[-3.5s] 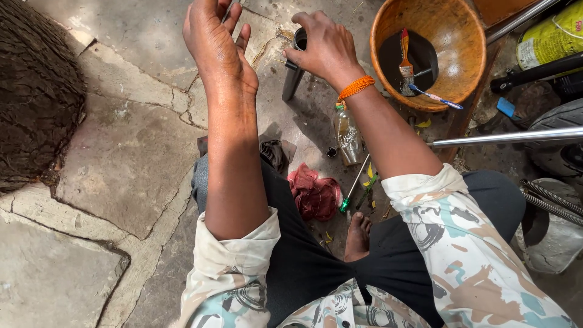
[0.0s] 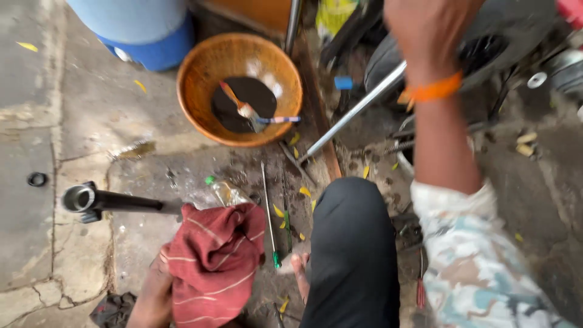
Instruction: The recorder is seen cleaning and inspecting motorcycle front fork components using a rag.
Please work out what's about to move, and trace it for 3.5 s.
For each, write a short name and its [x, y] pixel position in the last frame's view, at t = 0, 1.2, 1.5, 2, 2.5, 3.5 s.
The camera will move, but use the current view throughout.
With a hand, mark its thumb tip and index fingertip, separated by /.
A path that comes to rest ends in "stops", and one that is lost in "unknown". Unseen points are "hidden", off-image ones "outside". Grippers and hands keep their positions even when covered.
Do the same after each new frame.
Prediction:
red striped rag: [215, 260] [220, 294] [207, 306] [239, 263] [129, 317] [196, 276]
black fork outer tube: [352, 33] [223, 263] [249, 245] [271, 150] [329, 135] [292, 156]
left hand: [199, 271]/[200, 241] [242, 262]/[218, 241] [237, 257]/[180, 235] [220, 215]/[223, 211] [201, 288]/[190, 225] [173, 218]/[173, 202]
right hand: [368, 0]/outside [211, 187]/[223, 201] [302, 154]/[297, 167] [460, 75]/[426, 86] [467, 59]/[438, 78] [399, 66]/[377, 72]

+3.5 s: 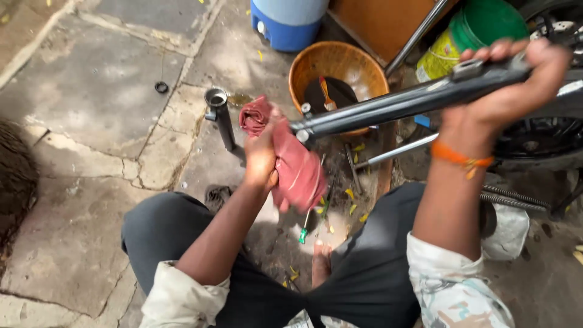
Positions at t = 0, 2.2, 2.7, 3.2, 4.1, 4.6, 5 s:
red striped rag: [290, 159] hidden hidden hidden [274, 142] [284, 156] [283, 163]
black fork outer tube: [410, 100] hidden hidden hidden [251, 143] [246, 140] [242, 142]

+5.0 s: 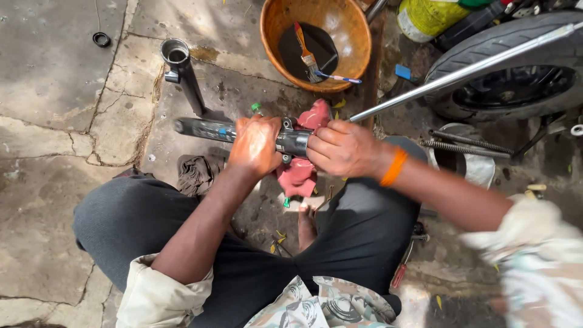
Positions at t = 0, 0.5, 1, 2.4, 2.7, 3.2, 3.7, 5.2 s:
red striped rag: [302, 162] [304, 154] [294, 164] [334, 119] [302, 149] [336, 193] [327, 129] [279, 147]
black fork outer tube: [246, 135] [249, 137] [246, 138] [252, 124] [241, 123] [253, 118] [285, 117] [243, 95]
left hand: [275, 152]/[277, 132] [273, 154]/[274, 139] [274, 160]/[272, 142] [276, 134]/[275, 115] [273, 140]/[274, 112] [269, 119]/[266, 99] [298, 131]/[286, 106] [278, 130]/[274, 68]
right hand: [316, 160]/[308, 152] [318, 158]/[311, 155] [313, 161]/[303, 157] [347, 118]/[336, 99] [308, 137]/[301, 115] [354, 152]/[334, 143] [330, 121]/[324, 96] [286, 149]/[296, 114]

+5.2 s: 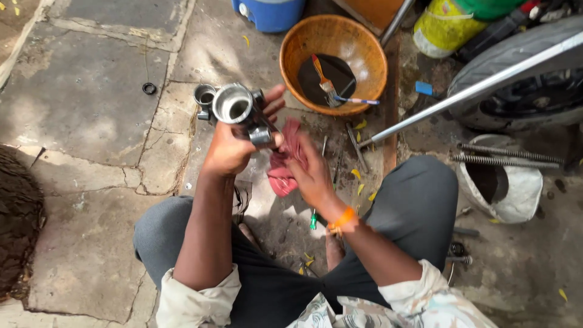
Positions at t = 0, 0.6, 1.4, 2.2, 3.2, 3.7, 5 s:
red striped rag: [286, 162] [282, 185] [344, 94] [360, 75] [309, 126] [298, 138] [296, 183]
black fork outer tube: [248, 117] [274, 106] [344, 74] [338, 74] [342, 72] [337, 95] [369, 97]
left hand: [280, 144]/[274, 92] [295, 122]/[287, 105] [318, 168]/[309, 149] [310, 193]/[306, 184] [266, 104]/[289, 109] [314, 154]/[314, 132] [305, 182]/[298, 159]
right hand: [292, 164]/[299, 131] [266, 173]/[289, 133] [362, 49]/[351, 37] [366, 11]/[353, 11] [328, 119]/[305, 100] [326, 113]/[321, 80] [355, 92]/[354, 95]

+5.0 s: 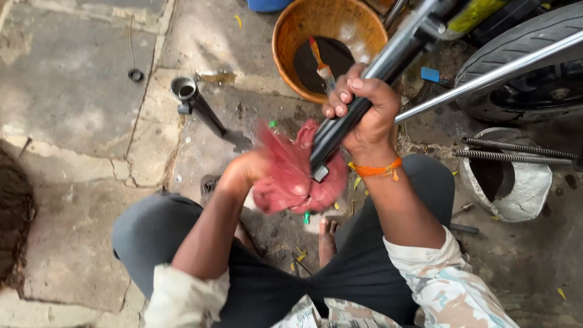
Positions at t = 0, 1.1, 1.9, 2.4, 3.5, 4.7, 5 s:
red striped rag: [296, 173] [306, 161] [258, 135] [243, 91] [274, 158] [246, 153] [286, 188]
black fork outer tube: [375, 82] [372, 84] [416, 81] [311, 98] [345, 111] [343, 79] [347, 69]
left hand: [305, 172]/[298, 147] [323, 170]/[317, 152] [264, 125]/[246, 102] [225, 101]/[227, 85] [273, 185]/[270, 163] [269, 120]/[258, 135] [307, 201]/[307, 163]
right hand: [360, 76]/[359, 80] [356, 75]/[359, 76] [434, 50]/[431, 63] [306, 133]/[309, 111] [304, 124]/[310, 127] [330, 97]/[331, 91] [332, 91]/[340, 91]

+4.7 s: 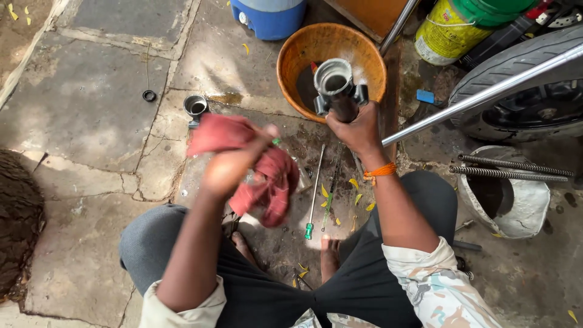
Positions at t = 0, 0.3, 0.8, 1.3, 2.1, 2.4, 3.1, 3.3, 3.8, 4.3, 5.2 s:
red striped rag: [251, 164] [288, 198] [254, 131] [237, 150] [251, 142] [248, 142] [252, 140] [285, 185] [275, 183] [275, 174] [262, 155]
black fork outer tube: [341, 97] [344, 87] [329, 113] [320, 135] [324, 141] [313, 145] [328, 138] [365, 115] [351, 119] [337, 126] [322, 150]
left hand: [272, 133]/[262, 147] [308, 210]/[308, 175] [269, 147]/[269, 115] [288, 170]/[282, 146] [268, 158]/[268, 144] [275, 154]/[274, 141] [286, 150]/[288, 145] [281, 143]/[285, 135] [277, 148]/[283, 141] [279, 145]/[280, 140] [275, 152]/[273, 135]
right hand: [329, 112]/[330, 107] [331, 108]/[339, 108] [324, 122]/[327, 107] [309, 134]/[312, 127] [325, 138]/[325, 134] [325, 157]/[309, 144] [318, 153]/[314, 137] [323, 123]/[327, 116] [315, 130]/[314, 126] [313, 137]/[302, 129] [317, 158]/[319, 153]

